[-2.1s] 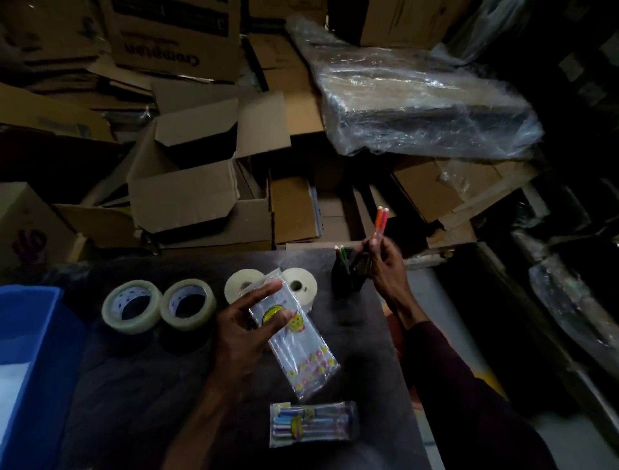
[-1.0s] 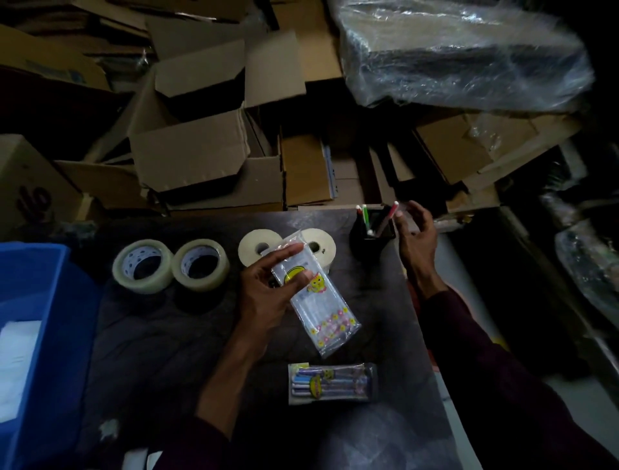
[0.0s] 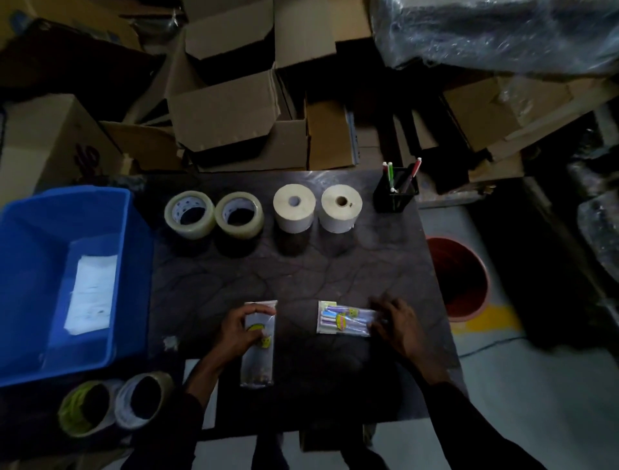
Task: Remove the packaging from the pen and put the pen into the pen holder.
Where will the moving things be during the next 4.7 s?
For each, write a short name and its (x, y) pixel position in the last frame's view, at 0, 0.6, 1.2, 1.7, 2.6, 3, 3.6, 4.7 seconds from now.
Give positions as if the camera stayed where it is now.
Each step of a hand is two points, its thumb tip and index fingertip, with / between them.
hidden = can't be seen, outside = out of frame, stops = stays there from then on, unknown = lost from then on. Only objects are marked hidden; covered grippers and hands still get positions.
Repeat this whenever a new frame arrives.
clear pen packet with yellow print: (258, 343) (241, 342) (239, 331) stops
clear pen packet with yellow and pink header: (348, 320) (365, 306) (377, 290) (407, 265) (423, 258) (424, 261) (388, 230) (329, 207)
bunch of blue pens: hidden hidden hidden hidden hidden hidden (466, 280) (426, 151)
left hand: (268, 334)/(274, 313) (249, 352)/(238, 295) (382, 292)/(381, 266) (404, 264)/(407, 236) (421, 255)/(426, 223) (425, 258)/(427, 226) (391, 224)/(392, 193) (331, 206)/(325, 179)
right hand: (371, 323)/(375, 306) (376, 319)/(382, 322) (386, 310)/(389, 305) (423, 316)/(430, 303) (435, 315)/(444, 308) (440, 314)/(456, 313) (475, 296)/(446, 298) (418, 154)/(417, 161)

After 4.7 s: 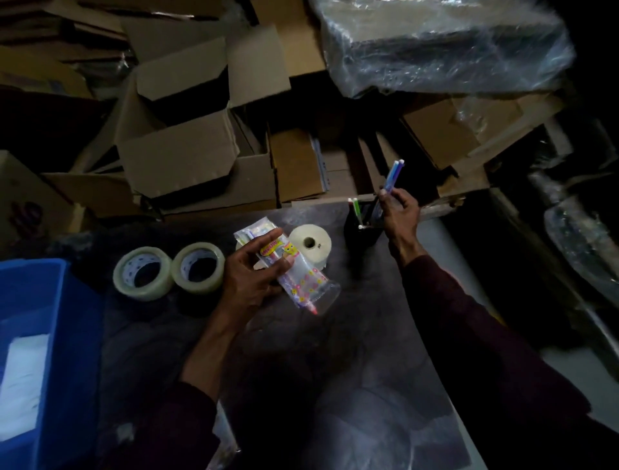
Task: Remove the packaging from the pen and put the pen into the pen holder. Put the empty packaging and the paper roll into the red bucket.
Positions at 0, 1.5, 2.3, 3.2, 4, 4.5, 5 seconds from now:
clear pen packet with yellow print: (222, 434) (222, 434) (222, 434) (222, 434) (222, 434) (222, 434) (192, 437)
clear pen packet with yellow and pink header: (288, 266) (354, 269) (346, 256) (305, 290) (286, 295) (265, 352) (231, 408)
bunch of blue pens: (390, 184) (365, 212) stops
bunch of purple and pink pens: hidden hidden (392, 326) (402, 182) (379, 207) stops
left hand: (291, 262)/(283, 233) (361, 266)/(354, 225) (356, 258)/(350, 219) (305, 289)/(302, 258) (289, 292)/(283, 261) (271, 358)/(259, 315) (193, 410)/(174, 389)
right hand: (381, 189)/(382, 194) (373, 332)/(373, 325) (410, 363)/(407, 332) (394, 194)/(392, 188) (392, 207)/(402, 202) (269, 336)/(270, 330) (237, 389)/(236, 393)

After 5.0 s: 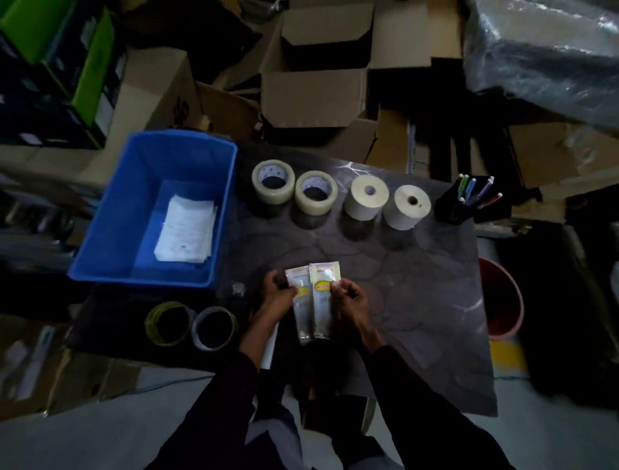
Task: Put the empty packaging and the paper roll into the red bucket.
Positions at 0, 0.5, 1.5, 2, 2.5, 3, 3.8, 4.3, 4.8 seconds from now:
clear pen packet with yellow print: (302, 303) (306, 301) (403, 294) (468, 288) (473, 295) (501, 296) (523, 288) (488, 300) (497, 305)
clear pen packet with yellow and pink header: (326, 299) (323, 300) (412, 294) (475, 294) (480, 301) (504, 301) (530, 293) (496, 306) (494, 304)
left hand: (295, 291)/(279, 274) (306, 286)/(309, 288) (291, 349)/(266, 322) unknown
right hand: (332, 288)/(334, 289) (328, 288)/(328, 287) (424, 281)/(413, 280) (494, 283)/(479, 281) (499, 291)/(484, 291) (517, 291)/(498, 292) (538, 295)/(539, 292) (503, 308)/(503, 304) (518, 304)/(513, 301)

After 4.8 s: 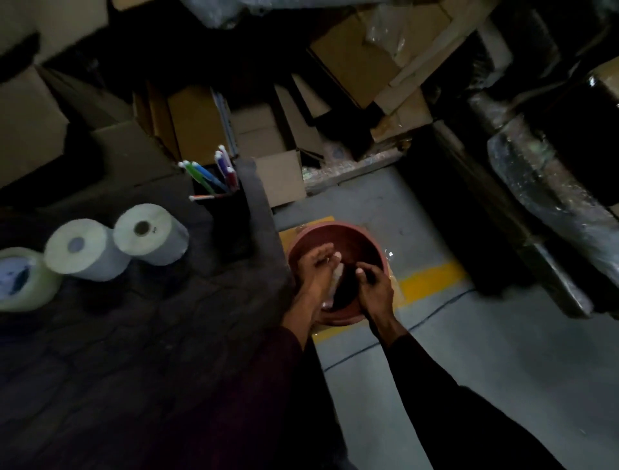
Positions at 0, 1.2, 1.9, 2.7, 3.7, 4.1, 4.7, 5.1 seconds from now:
slim white paper roll: hidden outside outside (177, 321) (328, 277) hidden hidden hidden
slim white paper roll: hidden outside outside (206, 318) (336, 287) hidden hidden hidden
left hand: (336, 258)/(328, 249) outside outside (173, 324)/(159, 290) (328, 267)/(319, 262) (258, 290)/(264, 282) outside outside
right hand: (359, 271)/(356, 268) outside outside (200, 305)/(209, 292) (366, 269)/(358, 279) (291, 285)/(282, 292) outside outside

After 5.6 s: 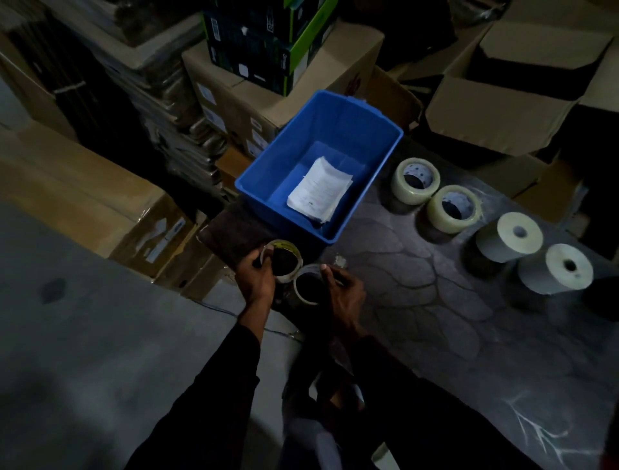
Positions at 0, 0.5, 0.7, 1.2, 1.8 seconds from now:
yellow-lined empty tape core: (281, 261) (362, 290) (427, 309) outside outside
white-lined empty tape core: (312, 284) (402, 310) (474, 338) outside outside
left hand: (268, 249)/(267, 250) (352, 279)/(348, 276) (422, 295)/(414, 292) outside outside
right hand: (323, 267)/(320, 268) (417, 295)/(411, 294) (494, 327)/(490, 324) outside outside

